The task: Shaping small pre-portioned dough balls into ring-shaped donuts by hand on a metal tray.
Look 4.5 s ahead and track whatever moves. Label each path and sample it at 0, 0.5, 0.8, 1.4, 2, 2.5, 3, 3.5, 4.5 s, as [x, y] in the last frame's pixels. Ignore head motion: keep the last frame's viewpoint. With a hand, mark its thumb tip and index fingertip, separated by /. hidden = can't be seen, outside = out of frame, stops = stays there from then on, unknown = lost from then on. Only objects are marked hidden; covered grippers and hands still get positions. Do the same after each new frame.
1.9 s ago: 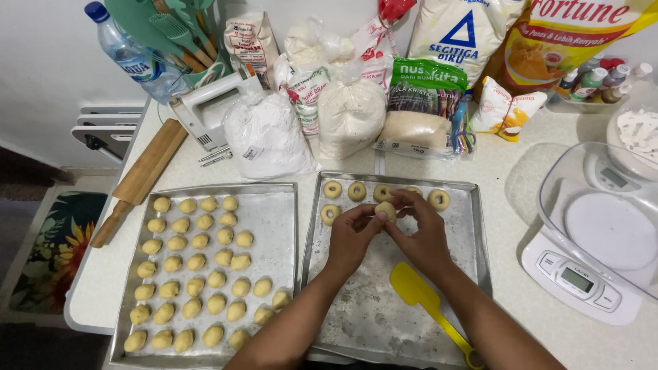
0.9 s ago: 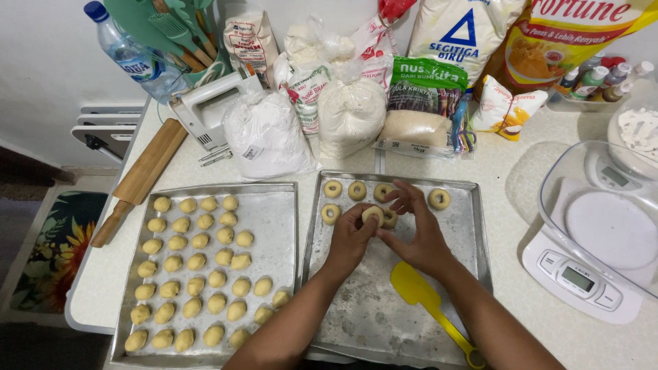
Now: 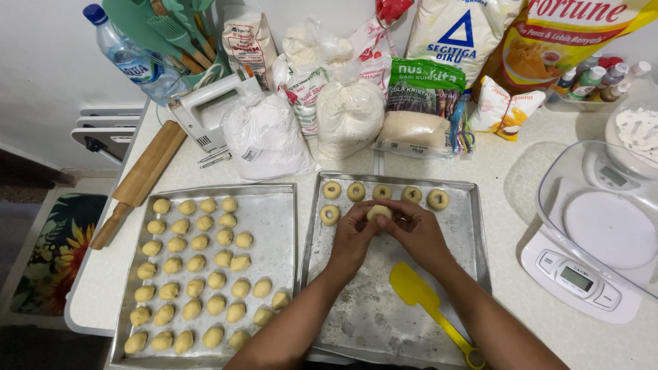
left hand: [385, 214]/[388, 213] [381, 210]/[386, 216] [388, 213]/[393, 219] [386, 214]/[390, 225] [377, 208]/[395, 213] stops
right hand: [374, 219]/[375, 199] [378, 219]/[377, 211] [388, 210]/[380, 209] [383, 211]/[379, 221] [401, 201]/[389, 208] [389, 210]/[382, 209] [394, 203]/[387, 202] [383, 212]/[378, 201] [388, 211]/[381, 209]

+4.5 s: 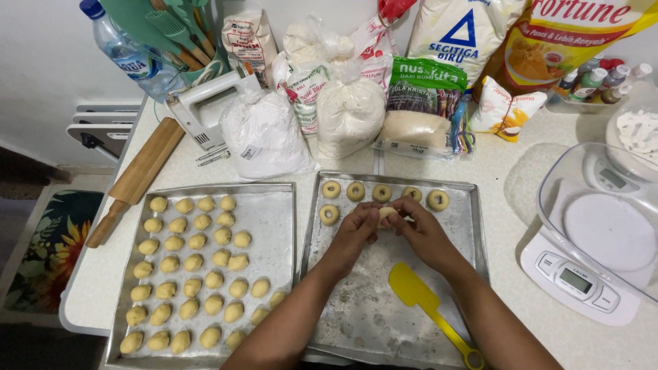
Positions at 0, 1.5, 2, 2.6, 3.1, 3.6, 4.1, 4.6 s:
pale yellow dough ring: [387, 215] [390, 222] [390, 233] [385, 226] [387, 222] [382, 219] [378, 220] [375, 224]
left hand: [376, 208]/[391, 223] [372, 202]/[398, 211] [378, 204]/[390, 236] [382, 212]/[383, 232] [376, 211]/[387, 227] [371, 209]/[385, 219] [369, 206]/[373, 222] [371, 211]/[370, 225]
right hand: [388, 213]/[381, 210] [405, 203]/[390, 234] [397, 200]/[379, 237] [393, 214]/[379, 233] [398, 206]/[381, 221] [375, 243]/[383, 198] [379, 231]/[379, 203] [384, 225]/[371, 199]

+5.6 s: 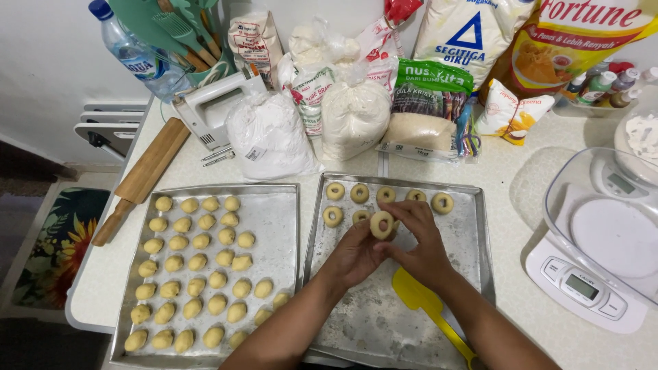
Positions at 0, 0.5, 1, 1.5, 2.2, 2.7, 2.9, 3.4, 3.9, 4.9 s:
pale yellow dough ring: [381, 225] [386, 225] [390, 222] [384, 231] [385, 223] [390, 219] [388, 219] [390, 217] [387, 216] [397, 221]
left hand: [378, 216]/[386, 221] [374, 212]/[389, 226] [381, 223]/[392, 229] [383, 222]/[386, 229] [372, 211]/[387, 217] [391, 218]/[390, 222] [389, 218]/[387, 223] [384, 211]/[387, 224] [381, 211]/[389, 217] [396, 218]/[405, 221]
right hand: [375, 245]/[381, 202] [377, 239]/[382, 206] [378, 236]/[388, 202] [371, 245]/[377, 209] [393, 219]/[385, 211] [390, 217]/[384, 214] [391, 217]/[383, 214] [388, 217]/[386, 219] [383, 220]/[379, 222] [411, 199]/[386, 211]

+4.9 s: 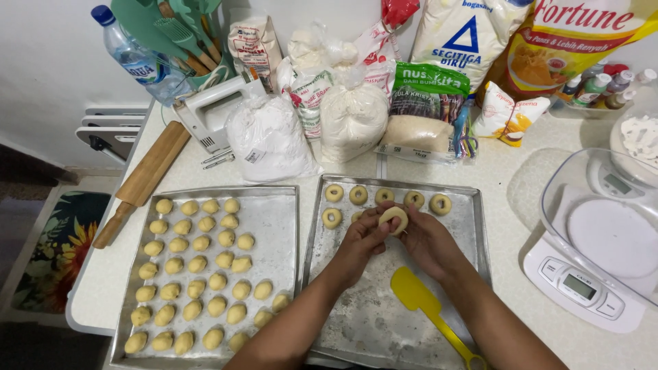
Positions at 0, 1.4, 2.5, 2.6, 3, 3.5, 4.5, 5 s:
left hand: [392, 218]/[401, 220] [378, 214]/[384, 228] [366, 211]/[384, 225] [369, 215]/[385, 229] [371, 214]/[379, 220] [377, 212]/[390, 230] [373, 212]/[385, 228] [376, 214]/[383, 232]
right hand: [407, 198]/[382, 210] [397, 208]/[379, 228] [394, 228]/[377, 231] [396, 230]/[378, 235] [384, 232]/[383, 215] [394, 214]/[383, 211] [392, 215]/[383, 205] [385, 224]/[381, 223]

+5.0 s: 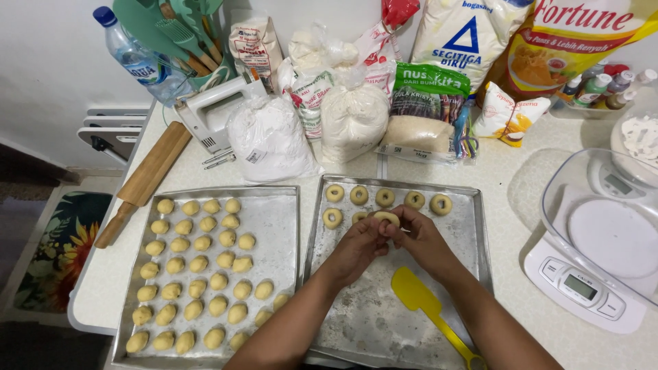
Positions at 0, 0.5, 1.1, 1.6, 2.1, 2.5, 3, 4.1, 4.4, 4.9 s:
pale yellow dough ring: [386, 220] [387, 222] [390, 227] [392, 235] [380, 220] [380, 224] [380, 225] [386, 218] [387, 220] [379, 220]
left hand: [377, 214]/[384, 231] [371, 205]/[380, 231] [375, 205]/[386, 233] [383, 214]/[404, 221] [369, 208]/[389, 221] [374, 213]/[385, 224] [378, 212]/[386, 222] [377, 211]/[399, 216] [381, 212]/[394, 220] [374, 211]/[389, 219]
right hand: [386, 224]/[383, 223] [390, 220]/[383, 226] [403, 204]/[387, 227] [394, 209]/[386, 234] [404, 210]/[393, 204] [375, 242]/[382, 205] [378, 237]/[379, 208] [388, 222]/[389, 202] [386, 224]/[388, 204] [383, 226]/[382, 201]

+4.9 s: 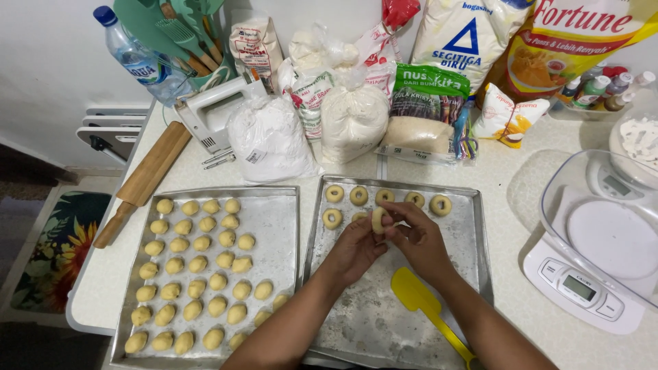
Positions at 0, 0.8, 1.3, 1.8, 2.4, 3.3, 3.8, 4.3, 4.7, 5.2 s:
pale yellow dough ring: [378, 220] [387, 216] [388, 216] [415, 221] [419, 221] [421, 227] hidden hidden hidden hidden
small pale yellow dough ball: [247, 242] [247, 242] [247, 242] [247, 242] [247, 242] [263, 232] [406, 223] [406, 219] [403, 215] [397, 224]
left hand: [374, 211]/[389, 219] [378, 208]/[386, 220] [370, 207]/[386, 205] [382, 219]/[389, 217] [378, 218]/[388, 217] [266, 242]/[258, 224] [414, 229]/[404, 213] [411, 229]/[401, 212] [406, 226]/[398, 214] [400, 227]/[401, 223]
right hand: [383, 227]/[382, 202] [388, 219]/[381, 216] [395, 213]/[389, 210] [415, 219]/[420, 217] [411, 232]/[422, 213] [428, 206]/[429, 195] [403, 227]/[403, 208] [403, 227]/[406, 205] [406, 222]/[407, 203] [399, 231]/[398, 215]

